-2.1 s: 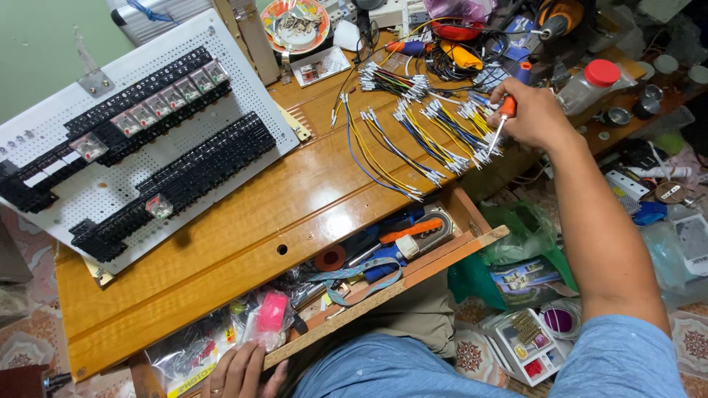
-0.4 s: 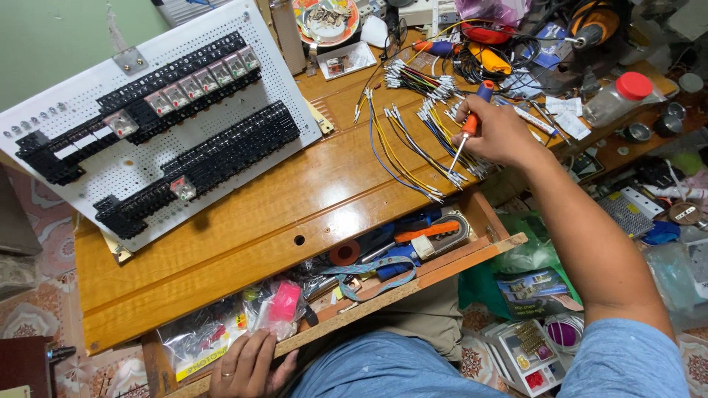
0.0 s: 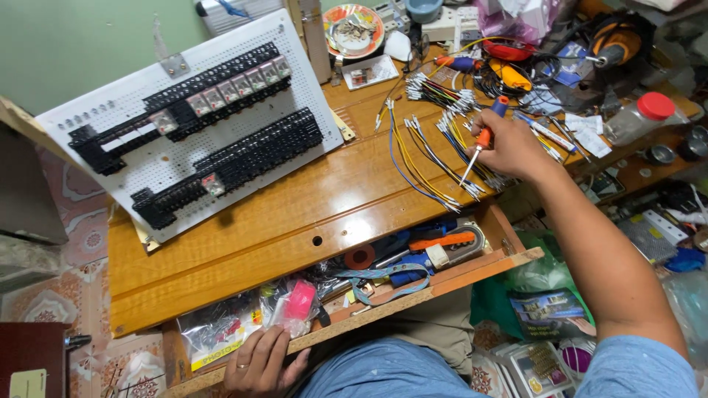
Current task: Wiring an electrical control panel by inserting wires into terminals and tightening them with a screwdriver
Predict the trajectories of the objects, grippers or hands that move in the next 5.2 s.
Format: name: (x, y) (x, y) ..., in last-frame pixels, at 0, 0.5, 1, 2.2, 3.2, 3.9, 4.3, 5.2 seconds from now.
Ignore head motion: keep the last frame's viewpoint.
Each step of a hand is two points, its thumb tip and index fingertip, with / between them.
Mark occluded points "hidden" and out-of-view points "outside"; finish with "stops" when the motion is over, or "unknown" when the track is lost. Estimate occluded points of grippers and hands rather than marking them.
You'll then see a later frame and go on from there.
orange and blue screwdriver: (483, 139) (481, 140) (499, 130) (515, 126) (491, 139) (489, 140) (462, 148) (340, 178)
left hand: (309, 348)/(287, 331) (305, 351)/(285, 333) (305, 351)/(286, 334) (306, 351)/(285, 334) (306, 348)/(286, 334) (306, 349)/(286, 334) (276, 359)/(266, 342) (275, 201)/(284, 197)
right hand: (470, 152)/(476, 136) (473, 152)/(475, 135) (482, 141)/(493, 126) (487, 139)/(501, 124) (475, 150)/(483, 138) (475, 153)/(483, 138) (437, 153)/(452, 139) (323, 181)/(328, 176)

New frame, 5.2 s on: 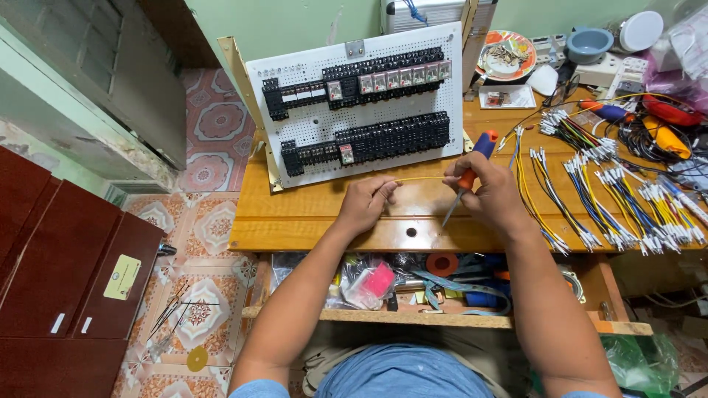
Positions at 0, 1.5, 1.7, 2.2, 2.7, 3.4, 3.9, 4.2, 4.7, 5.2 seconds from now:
orange and blue screwdriver: (466, 181) (443, 190) (447, 186) (447, 188) (455, 183) (447, 187) (441, 192) (442, 189) (443, 193) (436, 192)
short yellow wire: (420, 178) (413, 198) (413, 194) (408, 215) (410, 201) (411, 206) (410, 209) (408, 208) (408, 206) (402, 196)
left hand: (394, 184)/(402, 184) (415, 204)/(420, 196) (412, 200)/(417, 190) (413, 203)/(421, 199) (405, 190)/(411, 184) (405, 192)/(412, 189) (406, 191)/(414, 186) (407, 191)/(412, 185) (408, 194)/(408, 187) (399, 183)/(397, 175)
right hand: (447, 179)/(457, 176) (419, 187)/(438, 179) (424, 180)/(443, 173) (423, 178)/(441, 175) (429, 179)/(444, 170) (422, 189)/(433, 179) (417, 189)/(426, 182) (418, 186)/(426, 179) (418, 187)/(428, 181) (416, 196)/(425, 185)

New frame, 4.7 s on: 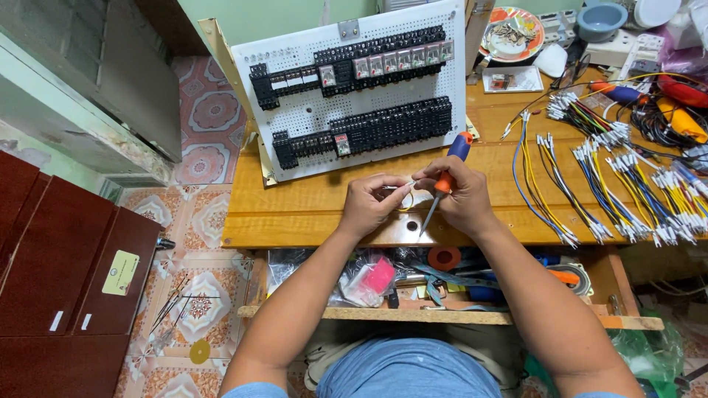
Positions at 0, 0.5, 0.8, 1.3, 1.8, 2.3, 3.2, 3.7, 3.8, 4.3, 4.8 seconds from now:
orange and blue screwdriver: (442, 186) (436, 184) (439, 186) (443, 187) (437, 192) (434, 193) (447, 176) (383, 119) (353, 95) (306, 92) (308, 86)
short yellow wire: (406, 200) (399, 189) (408, 185) (383, 163) (331, 111) (337, 107) (336, 111) (334, 111) (334, 111) (334, 120) (335, 117)
left hand: (405, 187)/(406, 180) (396, 175)/(394, 167) (399, 183)/(397, 174) (377, 164)/(374, 160) (319, 113)/(319, 114) (323, 106)/(321, 104) stops
right hand: (417, 179)/(427, 173) (414, 189)/(424, 177) (420, 181)/(430, 178) (419, 177)/(429, 181) (414, 186)/(423, 185) (410, 191)/(417, 185) (426, 176)/(430, 159) (382, 133)/(384, 111) (367, 122)/(362, 81) (308, 87)/(321, 81) (310, 87)/(317, 73)

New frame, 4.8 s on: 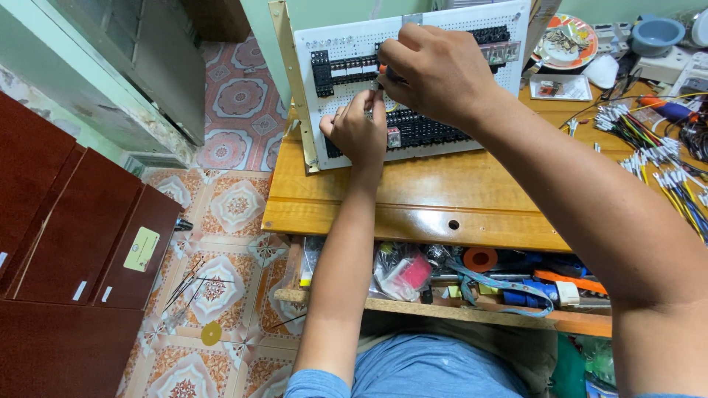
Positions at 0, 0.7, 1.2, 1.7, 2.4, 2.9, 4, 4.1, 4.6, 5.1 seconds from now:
right hand: (384, 73)/(396, 59) (384, 80)/(383, 73) (363, 79)/(379, 54) (383, 72)/(385, 60) (383, 70)/(390, 58) (388, 75)/(383, 67) (380, 80)/(386, 68) (381, 83)/(388, 70) (381, 83)/(386, 70) (383, 75)/(376, 65)

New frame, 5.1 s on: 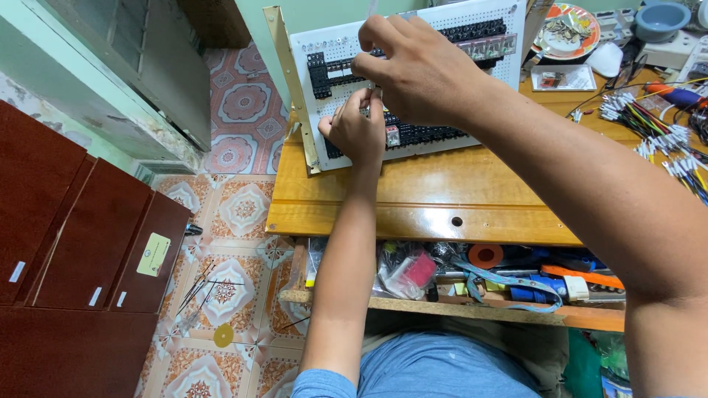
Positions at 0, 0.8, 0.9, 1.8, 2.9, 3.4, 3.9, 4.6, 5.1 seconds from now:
left hand: (376, 91)/(373, 94) (367, 103)/(371, 108) (373, 91)/(373, 88) (373, 85)/(373, 84) (371, 94)/(375, 89) (371, 92)/(369, 81) (370, 95)/(375, 91) (373, 91)/(370, 83) (373, 92)/(371, 83)
right hand: (375, 76)/(368, 66) (356, 90)/(371, 74) (370, 80)/(366, 63) (388, 78)/(376, 71) (360, 79)/(380, 60) (364, 72)/(377, 54) (376, 80)/(368, 72) (376, 57)/(382, 49) (376, 75)/(370, 63)

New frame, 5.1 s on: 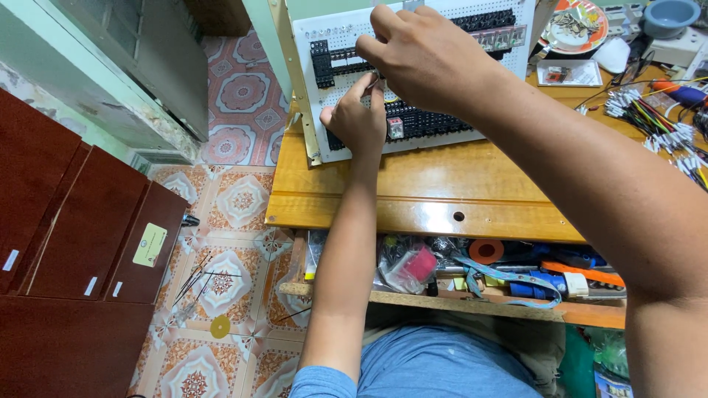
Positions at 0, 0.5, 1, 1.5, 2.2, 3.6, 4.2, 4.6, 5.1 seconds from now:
orange and blue screwdriver: hidden hidden hidden hidden hidden (384, 62) (491, 107) (497, 154) (451, 193)
short yellow wire: (392, 98) (390, 99) hidden hidden (388, 100) (392, 99) (394, 93) (405, 93) (405, 93)
left hand: (378, 82)/(376, 73) (377, 83)/(376, 73) (377, 84)/(375, 72) (377, 83)/(382, 78) (375, 80)/(373, 73) (376, 81)/(378, 81) (380, 88)/(374, 78) (468, 124)/(463, 108) (446, 203)/(455, 188)
right hand: (383, 63)/(378, 51) (382, 57)/(375, 40) (394, 58)/(395, 55) (383, 59)/(378, 48) (372, 57)/(378, 44) (385, 59)/(400, 50) (512, 105)/(520, 93) (519, 150)/(516, 151) (460, 190)/(462, 181)

